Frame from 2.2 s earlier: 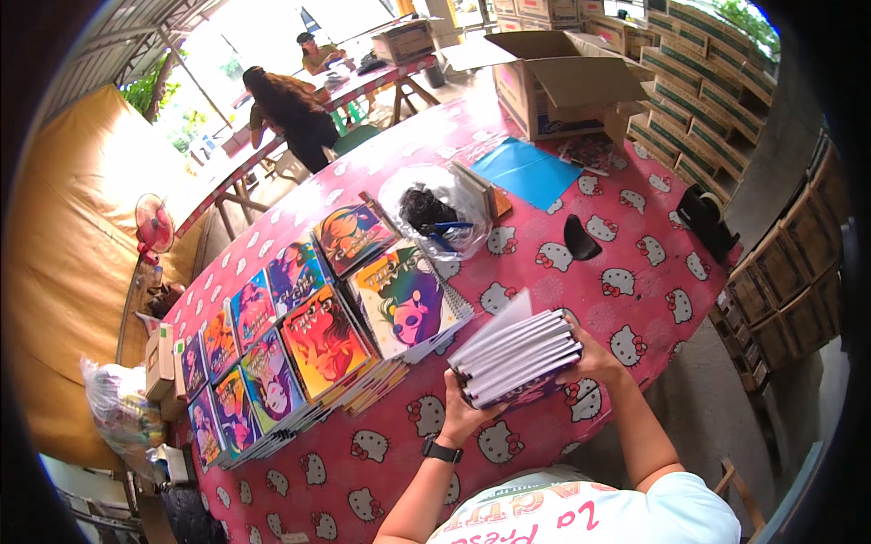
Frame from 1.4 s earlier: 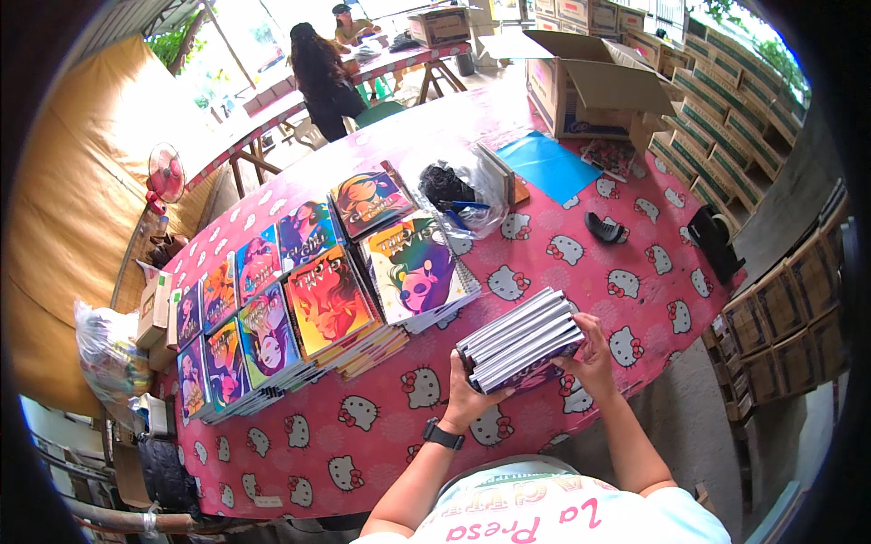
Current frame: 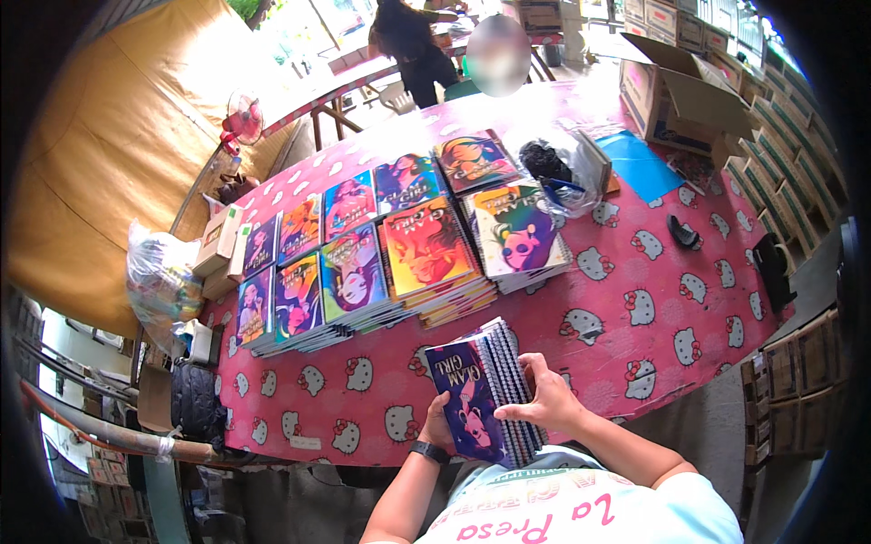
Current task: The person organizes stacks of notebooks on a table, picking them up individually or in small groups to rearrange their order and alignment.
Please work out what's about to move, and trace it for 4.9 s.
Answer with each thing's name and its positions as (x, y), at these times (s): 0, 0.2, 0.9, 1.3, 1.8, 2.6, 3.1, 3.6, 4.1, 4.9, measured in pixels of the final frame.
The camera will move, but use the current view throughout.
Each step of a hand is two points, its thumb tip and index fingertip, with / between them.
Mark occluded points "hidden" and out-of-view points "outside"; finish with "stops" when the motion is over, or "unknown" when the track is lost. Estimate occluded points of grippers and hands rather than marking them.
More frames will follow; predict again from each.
bundle of spiral notebooks with blue back cover: (490, 394) (467, 395) (458, 388) (461, 390) (461, 388) (429, 398) (453, 393) (458, 390) (460, 390) (486, 382)
dark purple Glam Girl notebook: (465, 400) (449, 400) (559, 339) (480, 396) (564, 358) (489, 371) (489, 376) hidden hidden (505, 375)
left hand: (447, 390)/(482, 380) (428, 391)/(466, 382) (448, 382)/(453, 373) (442, 377)/(452, 367) (442, 377)/(453, 373) (449, 397)/(456, 391) (464, 377)/(474, 373) (463, 412)/(440, 357) (478, 401)/(442, 361) (488, 383)/(478, 368)
right hand: (496, 413)/(523, 358) (474, 412)/(513, 361) (603, 347)/(589, 334) (498, 356)/(512, 319) (587, 338)/(585, 322) (508, 350)/(494, 320) (505, 368)/(515, 330) (543, 391)/(530, 356) (507, 402)/(508, 367) (519, 384)/(524, 358)

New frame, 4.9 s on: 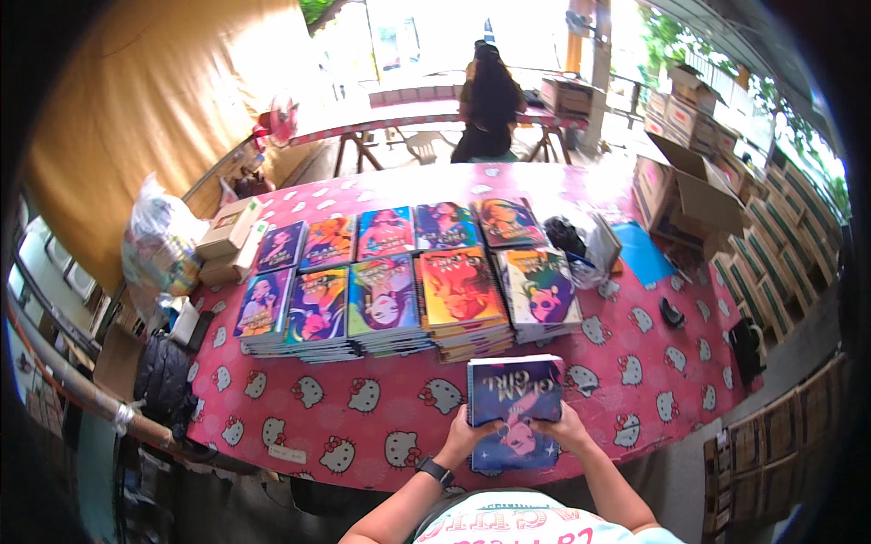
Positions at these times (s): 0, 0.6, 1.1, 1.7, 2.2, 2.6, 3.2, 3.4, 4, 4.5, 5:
bundle of spiral notebooks with blue back cover: (514, 412) (609, 391) (659, 382) (621, 330) (622, 327) (629, 323) stops
cream notebook with green-haired girl: (540, 287) (540, 287) (540, 287) (540, 287) (540, 287) (543, 287) (470, 433) (464, 436) (462, 402) hidden hidden
notebook with orange swirling-haired girl: (509, 220) (509, 220) (509, 220) (509, 220) (509, 220) (509, 220) (508, 226) (515, 222) (439, 434) hidden hidden
red and yellow Glam Girl notebook: (460, 287) (460, 287) (460, 287) (460, 287) (460, 287) (460, 287) (460, 287) (460, 287) (469, 327) (425, 434) (411, 468)
navy and teal Glam Girl notebook: (446, 224) (446, 224) (446, 224) (446, 224) (446, 224) (446, 224) (446, 224) (446, 224) (446, 224) (454, 224) (393, 413)
left hand: (502, 420)/(490, 407) (585, 412)/(573, 374) (629, 381)/(639, 349) (593, 339)/(607, 324) (606, 347)/(589, 331) (551, 363)/(559, 363) (447, 436)/(449, 429) (443, 433)/(450, 431) (416, 420)/(422, 415) (400, 424)/(400, 417) (354, 405)/(373, 408)
right hand: (528, 425)/(532, 404) (610, 425)/(615, 398) (668, 395)/(662, 372) (634, 333)/(647, 314) (648, 330)/(642, 322) (558, 325)/(552, 296) (497, 249)/(491, 233) (515, 235)/(515, 235) (477, 375)/(469, 361) (445, 250)/(443, 232) (391, 361)/(381, 333)

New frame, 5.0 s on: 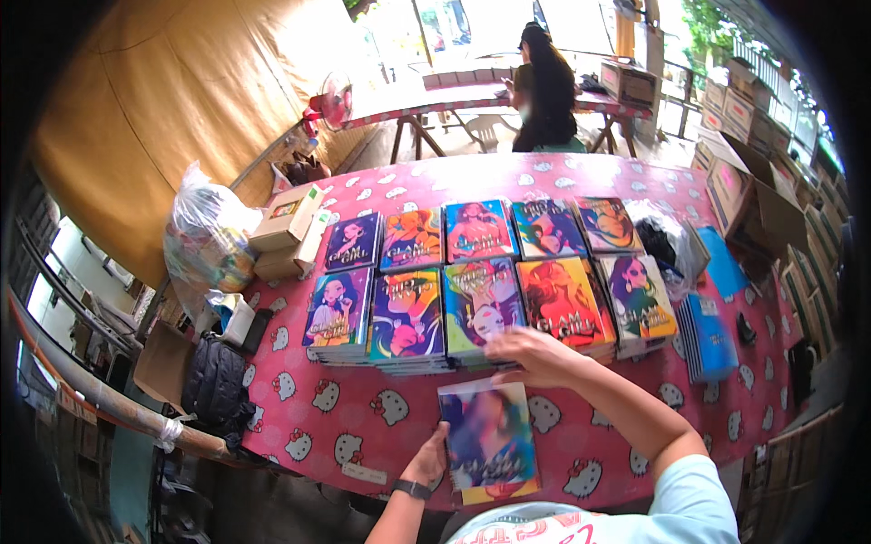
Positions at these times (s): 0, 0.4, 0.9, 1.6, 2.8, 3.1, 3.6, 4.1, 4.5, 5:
navy and teal Glam Girl notebook: (487, 432) (424, 458) (414, 429) hidden hidden hidden hidden hidden hidden hidden
green and lilac Glam Girl notebook: (485, 306) (471, 409) (479, 446) hidden hidden hidden hidden hidden hidden hidden
light blue and pink Glam Girl notebook: (479, 230) (479, 230) (488, 233) (411, 453) hidden hidden hidden hidden hidden hidden
orange Glam Girl notebook: (411, 238) (411, 238) (411, 238) (411, 238) (417, 449) (418, 470) (422, 459) (422, 461) (436, 448) (436, 440)
violet notebook with blue-haired girl: (338, 309) (338, 309) (338, 309) (338, 309) (351, 304) (376, 398) (450, 417) (450, 417) (488, 406) (503, 408)
left hand: (445, 423)/(461, 423) (398, 427)/(411, 430) (441, 443)/(400, 411) (363, 427)/(404, 429) (359, 427)/(395, 424) (351, 438)/(381, 432) (403, 453)/(394, 434) (398, 455)/(391, 438) (405, 441)/(395, 429) (397, 430)/(400, 430)
right hand: (498, 384)/(487, 351) (477, 463)/(463, 447) (484, 265)/(482, 248) (426, 349)/(412, 334) (354, 341)/(348, 315) (386, 417)/(382, 420) (367, 261)/(368, 256) (362, 316)/(356, 310) (471, 446)/(457, 413) (503, 466)/(496, 424)

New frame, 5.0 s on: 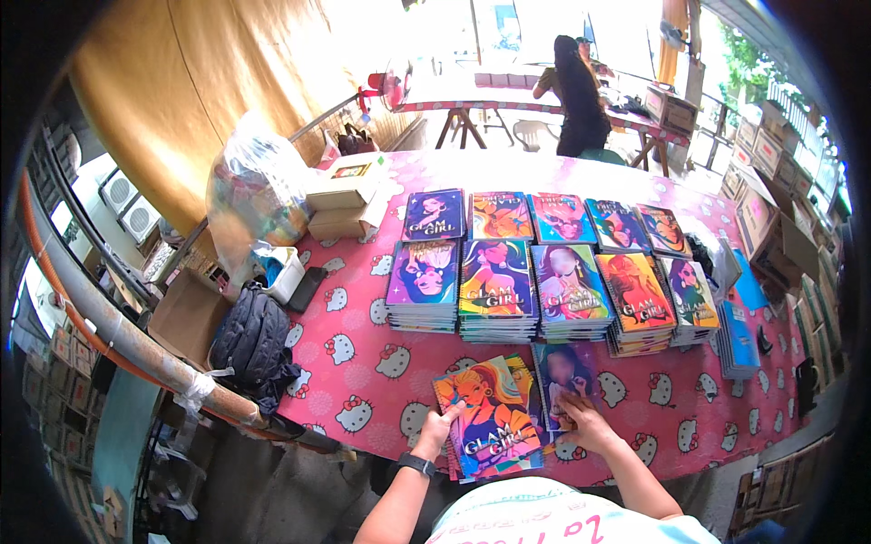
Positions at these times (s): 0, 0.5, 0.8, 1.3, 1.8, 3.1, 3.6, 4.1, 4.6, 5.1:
orange Glam Girl notebook: (490, 419) (485, 417) (445, 400) (467, 416) (474, 396) hidden hidden hidden hidden hidden
violet notebook with blue-haired girl: (566, 385) (554, 378) (491, 425) (525, 420) (526, 392) hidden hidden (543, 415) (547, 416) (553, 405)
bundle of assorted Glam Girl notebooks: hidden hidden hidden hidden hidden (512, 395) (506, 386) (538, 415) (545, 417) (547, 406)
left hand: (462, 405)/(459, 406) (456, 411)/(454, 400) (447, 405)/(446, 396) (451, 404)/(442, 392) (449, 406)/(450, 399) (496, 425)/(475, 383) (493, 414)/(472, 387) (535, 409)/(522, 416) (422, 358)/(391, 343) (406, 340)/(390, 308)
right hand: (563, 442)/(561, 400) (584, 403)/(577, 379) (512, 451)/(506, 430) (542, 418)/(548, 400) (529, 386)/(522, 379) (533, 423)/(535, 380) (521, 413)/(541, 371) (564, 407)/(576, 393) (579, 390)/(584, 381) (447, 386)/(452, 368)

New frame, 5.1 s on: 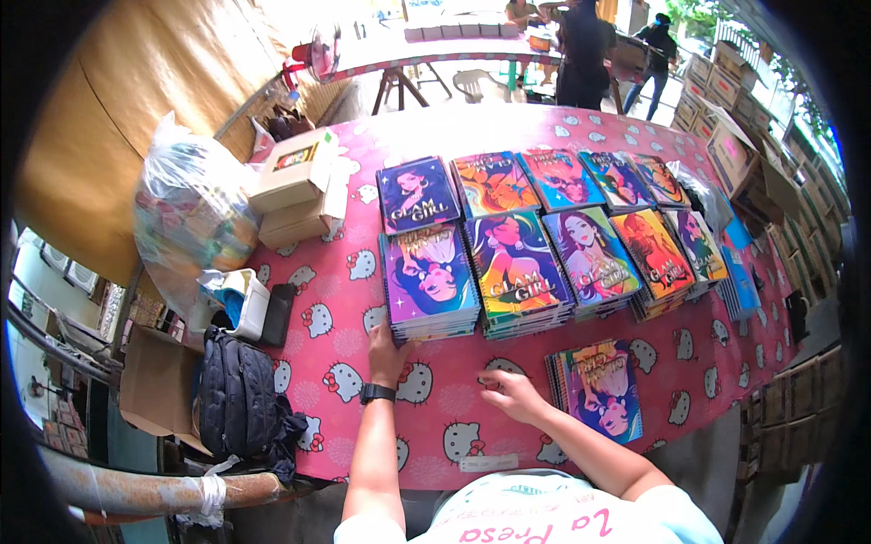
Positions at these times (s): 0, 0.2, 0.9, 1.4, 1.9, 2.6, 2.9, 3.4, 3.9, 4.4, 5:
stack of violet Glam Girl notebooks: (429, 279) (428, 280) (422, 301) (380, 347) (382, 351) (426, 309) (428, 308) (432, 306) (430, 305) (430, 307) (435, 310)
dark purple Glam Girl notebook: (418, 194) (418, 194) (418, 194) (418, 194) (418, 194) (418, 194) (418, 194) (418, 194) (418, 194) (417, 193) (449, 209)
left hand: (415, 344)/(388, 313) (412, 343)/(389, 313) (393, 360)/(377, 340) (338, 388)/(336, 380) (358, 404)/(380, 397) (393, 307)/(407, 308) (398, 309)/(408, 310) (378, 284)/(397, 286) (381, 303)/(408, 305) (399, 212)/(384, 208) (381, 228)/(376, 206)
right hand: (485, 393)/(483, 370) (453, 365)/(472, 330) (446, 371)/(449, 348) (461, 349)/(458, 315) (448, 394)/(444, 364) (458, 357)/(464, 331) (466, 355)/(470, 336) (472, 366)/(477, 343) (470, 370)/(482, 339) (470, 376)/(488, 338) (571, 369)/(568, 356)

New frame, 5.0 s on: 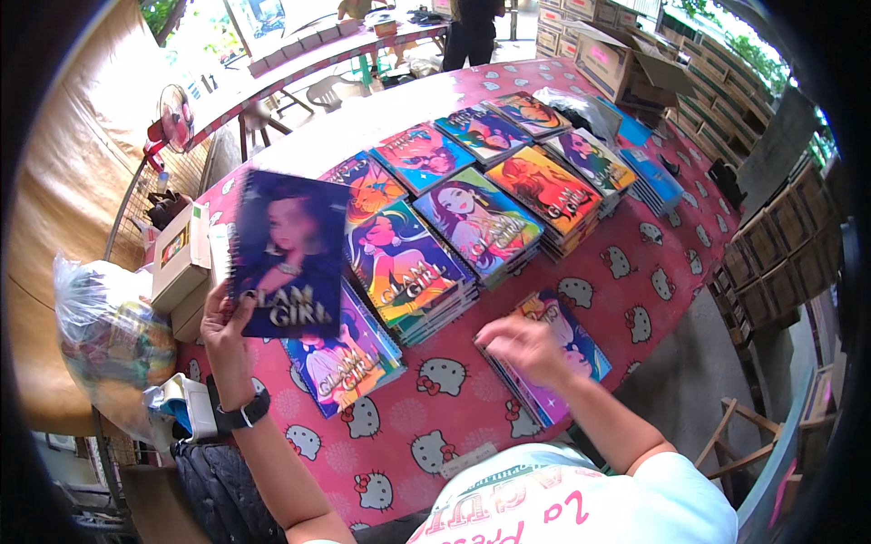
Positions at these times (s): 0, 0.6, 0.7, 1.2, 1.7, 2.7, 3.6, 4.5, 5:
bundle of assorted Glam Girl notebooks: (547, 360) (540, 366) (532, 361) (526, 359) (544, 333) (694, 193) (660, 163) stops
dark purple Glam Girl notebook: (290, 256) (551, 372) (544, 366) (547, 395) (557, 365) hidden hidden hidden hidden
cream notebook with green-haired girl: (591, 160) (591, 160) (591, 160) (591, 160) (591, 160) (591, 160) (590, 160) (578, 310) (578, 297)
notebook with orange swirling-haired girl: (528, 113) (528, 113) (528, 113) (528, 113) (528, 113) (528, 113) (528, 113) (531, 117) (576, 313)
left hand: (250, 296)/(238, 276) (522, 385)/(501, 367) (513, 370)/(488, 351) (521, 381)/(489, 340) (540, 374)/(502, 332) (602, 307)/(579, 278) (601, 278)/(586, 269) (554, 330)/(547, 326) (547, 331)/(547, 329)
right hand: (497, 347)/(489, 335) (562, 353)/(571, 324) (556, 353)/(562, 328) (564, 383)/(563, 334) (560, 370)/(560, 334) (718, 201)/(704, 196) (611, 205)/(600, 174) (541, 132)/(535, 130) (618, 339)/(611, 336)

